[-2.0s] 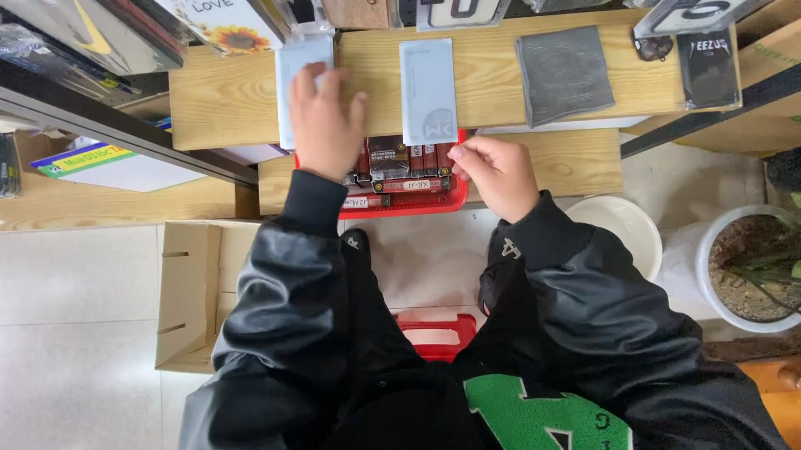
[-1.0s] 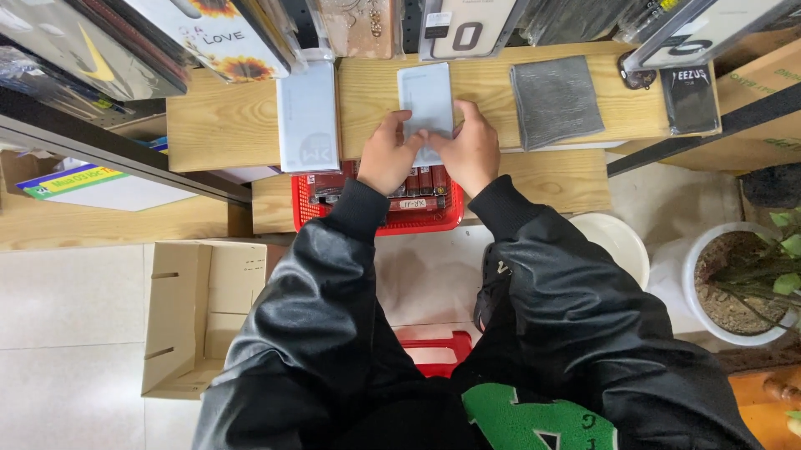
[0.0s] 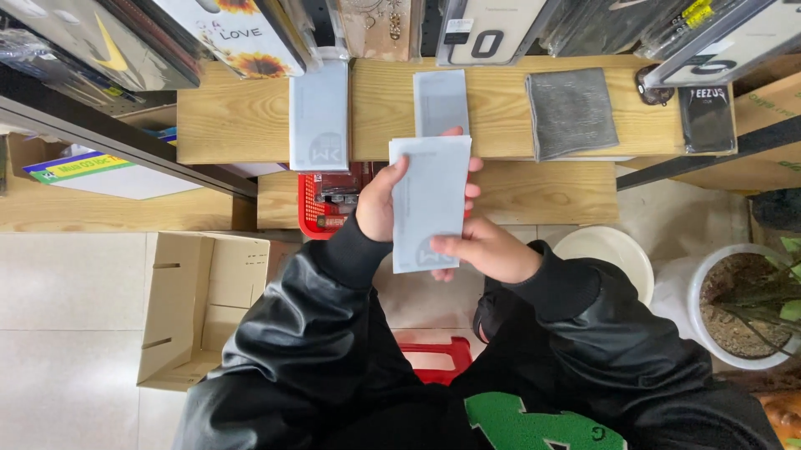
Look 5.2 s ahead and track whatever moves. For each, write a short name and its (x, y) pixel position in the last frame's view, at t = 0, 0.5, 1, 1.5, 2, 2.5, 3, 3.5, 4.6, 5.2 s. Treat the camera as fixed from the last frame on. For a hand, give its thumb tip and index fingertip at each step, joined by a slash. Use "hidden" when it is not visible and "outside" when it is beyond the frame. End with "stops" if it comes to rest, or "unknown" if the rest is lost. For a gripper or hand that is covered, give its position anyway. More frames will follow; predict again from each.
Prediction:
white paper sleeve: (428, 202) (438, 226) (436, 209) (427, 218) (474, 282) (476, 279) (475, 280) (479, 287) (452, 265) (437, 239)
black glass screen protector: hidden hidden (434, 141) (418, 134) (499, 214) (503, 198) (501, 202) (541, 184) (465, 261) (443, 232)
left hand: (405, 156)/(462, 131) (418, 179)/(483, 174) (420, 185)/(481, 182) (403, 176)/(465, 168) (471, 238)/(523, 243) (465, 239)/(520, 241) (466, 237)/(518, 237) (481, 255)/(528, 260) (441, 205)/(496, 210) (407, 177)/(470, 178)
right hand: (429, 242)/(429, 259) (423, 275)/(438, 292) (436, 255)/(433, 255) (487, 196)/(472, 192) (518, 233)/(467, 174) (534, 205)/(478, 161) (533, 203)/(478, 168) (613, 135)/(555, 110) (513, 184)/(459, 173) (477, 224)/(464, 160)

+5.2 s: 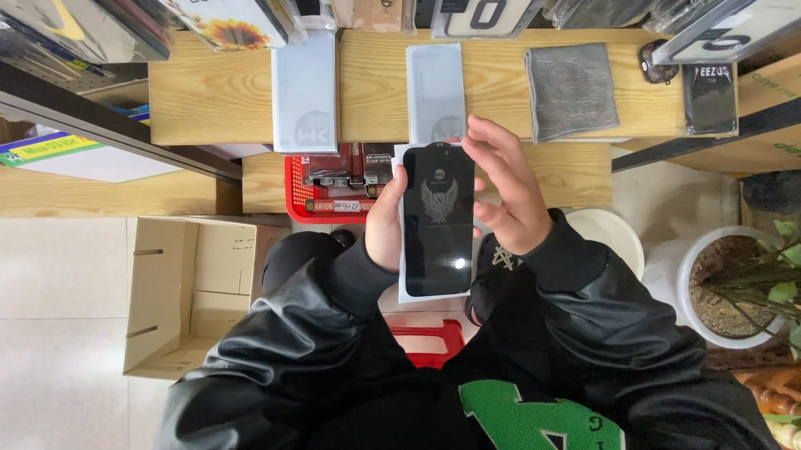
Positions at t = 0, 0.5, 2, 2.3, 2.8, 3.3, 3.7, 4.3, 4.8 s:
white paper sleeve: (432, 228) (425, 217) (432, 237) (423, 219) (406, 206) (426, 232) (435, 238) (427, 226) (406, 205)
black glass screen protector: (438, 220) (430, 212) (440, 232) (425, 211) (409, 197) (431, 223) (441, 232) (432, 217) (408, 195)
left hand: (400, 161)/(467, 162) (384, 155)/(434, 145) (415, 172)/(463, 151) (393, 154)/(442, 127) (358, 143)/(416, 112) (400, 163)/(456, 156) (419, 172)/(464, 163) (403, 156)/(459, 161) (367, 136)/(432, 123)
right hand: (474, 211)/(462, 142) (449, 252)/(422, 187) (497, 203)/(468, 142) (458, 270)/(427, 201) (426, 330)/(383, 290) (448, 261)/(412, 205) (471, 229)/(440, 166) (485, 168)/(482, 165) (465, 235)/(465, 229)

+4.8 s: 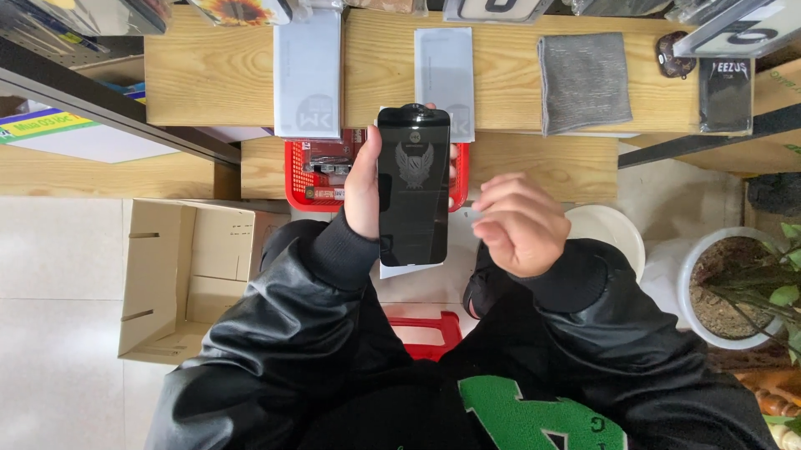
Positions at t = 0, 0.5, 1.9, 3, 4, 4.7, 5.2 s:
white paper sleeve: (411, 196) (419, 202) (428, 213) (440, 233) (439, 208) (411, 184) (383, 165)
black glass screen protector: (413, 186) (422, 187) (432, 202) (450, 228) (447, 202) (417, 174) (388, 158)
left hand: (373, 123)/(440, 112) (373, 134)/(445, 129) (392, 143)/(461, 136) (434, 171)/(487, 164) (410, 148)/(471, 156) (372, 123)/(423, 119) (340, 117)/(417, 109)
right hand: (472, 230)/(472, 223) (418, 308)/(379, 261) (429, 309)/(390, 251) (476, 224)/(463, 147) (499, 202)/(489, 122) (468, 239)/(451, 156) (459, 265)/(433, 185)

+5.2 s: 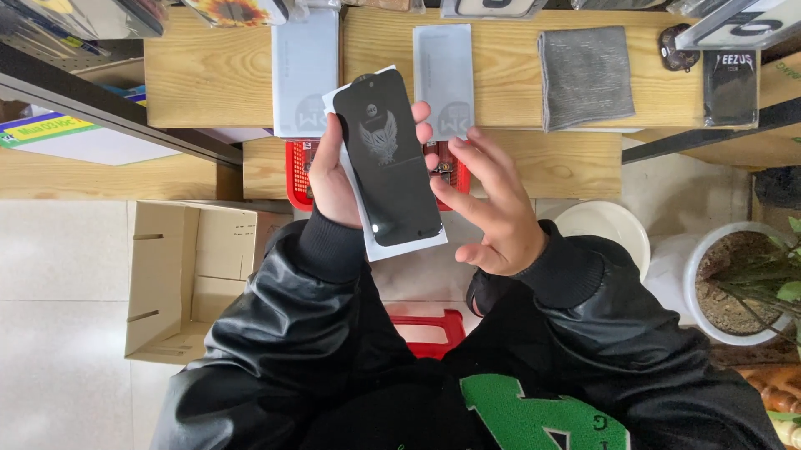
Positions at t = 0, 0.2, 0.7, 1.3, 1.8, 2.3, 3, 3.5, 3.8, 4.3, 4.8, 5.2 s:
white paper sleeve: (382, 165) (364, 156) (376, 163) (373, 168) (372, 170) (384, 188) (392, 190) (416, 182) (426, 183) (439, 179) (420, 181) (414, 175)
black glass screen protector: (387, 157) (368, 147) (378, 150) (371, 154) (369, 156) (388, 158) (407, 168) (441, 194) (447, 198) (458, 188) (499, 177) (515, 175)
left hand: (338, 118)/(415, 108) (306, 109)/(377, 83) (314, 114)/(341, 70) (301, 115)/(340, 77) (300, 116)/(342, 82) (328, 114)/(354, 91) (388, 129)/(380, 91) (451, 207)/(439, 114) (471, 234)/(458, 129) (474, 214)/(458, 124) (428, 159)/(434, 104) (406, 140)/(426, 139)
right hand: (459, 265)/(432, 185) (471, 271)/(429, 202) (451, 301)/(409, 242) (463, 274)/(425, 212) (471, 271)/(440, 205) (459, 286)/(425, 221) (454, 287)/(416, 230) (472, 255)/(440, 197) (489, 240)/(462, 179) (461, 199)/(476, 117) (549, 144)/(466, 116) (578, 136)/(484, 128)

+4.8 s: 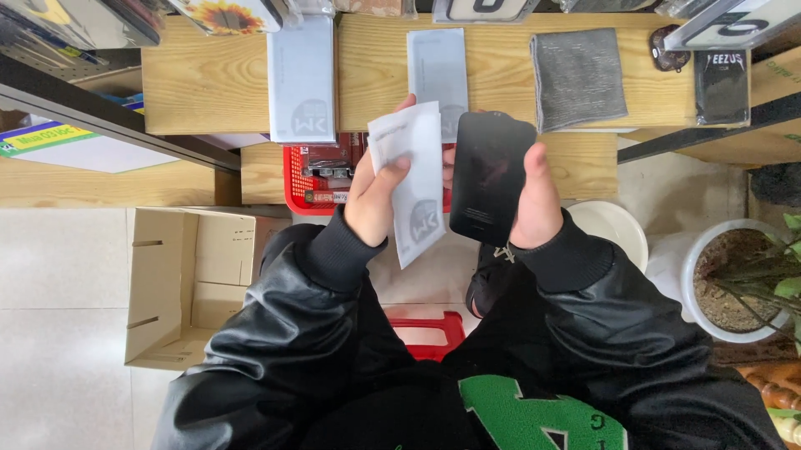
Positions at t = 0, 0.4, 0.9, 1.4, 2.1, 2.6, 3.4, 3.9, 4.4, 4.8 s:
black glass screen protector: (491, 177) (507, 175) (509, 173) (512, 173) (510, 182) (509, 177) (513, 177) stops
left hand: (420, 160)/(425, 106) (399, 142)/(418, 140) (408, 144)/(414, 167) (434, 160)/(421, 188) (459, 184)/(451, 178) (430, 159)/(425, 141) (411, 146)/(416, 146) (413, 144)/(414, 147) (415, 145)/(420, 142) (417, 151)/(423, 147)
right hand: (538, 144)/(458, 118) (567, 136)/(475, 129) (573, 129)/(475, 138) (581, 125)/(475, 139) (578, 149)/(466, 163) (570, 151)/(471, 141) (577, 137)/(483, 138) (587, 136)/(488, 110) (599, 148)/(478, 147) (589, 155)/(481, 128)

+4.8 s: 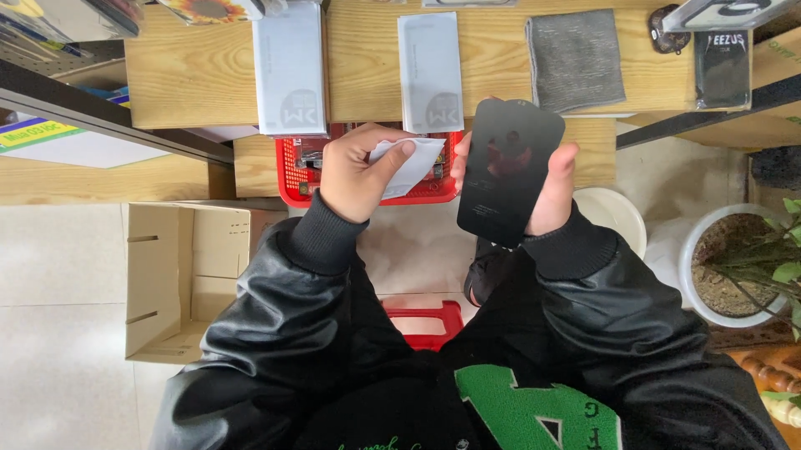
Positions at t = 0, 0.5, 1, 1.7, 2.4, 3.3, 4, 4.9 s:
white paper sleeve: (405, 166) (422, 174) (421, 179) (415, 170) (422, 182) (421, 199) (424, 207) (433, 203)
black glass screen protector: (508, 172) (489, 180) (496, 174) (521, 138) (500, 144) (455, 146) hidden hidden
left hand: (408, 142)/(414, 138) (428, 159)/(436, 152) (431, 165)/(433, 160) (428, 164)/(430, 158) (438, 178)/(442, 170) (431, 166)/(432, 168) (434, 152)/(435, 154) (456, 177)/(450, 169)
right hand: (582, 144)/(472, 118) (539, 168)/(498, 97) (544, 151)/(519, 83) (601, 111)/(579, 72) (546, 115)/(559, 93) (444, 178)/(470, 103) (443, 186)/(442, 150) (455, 170)/(452, 147)

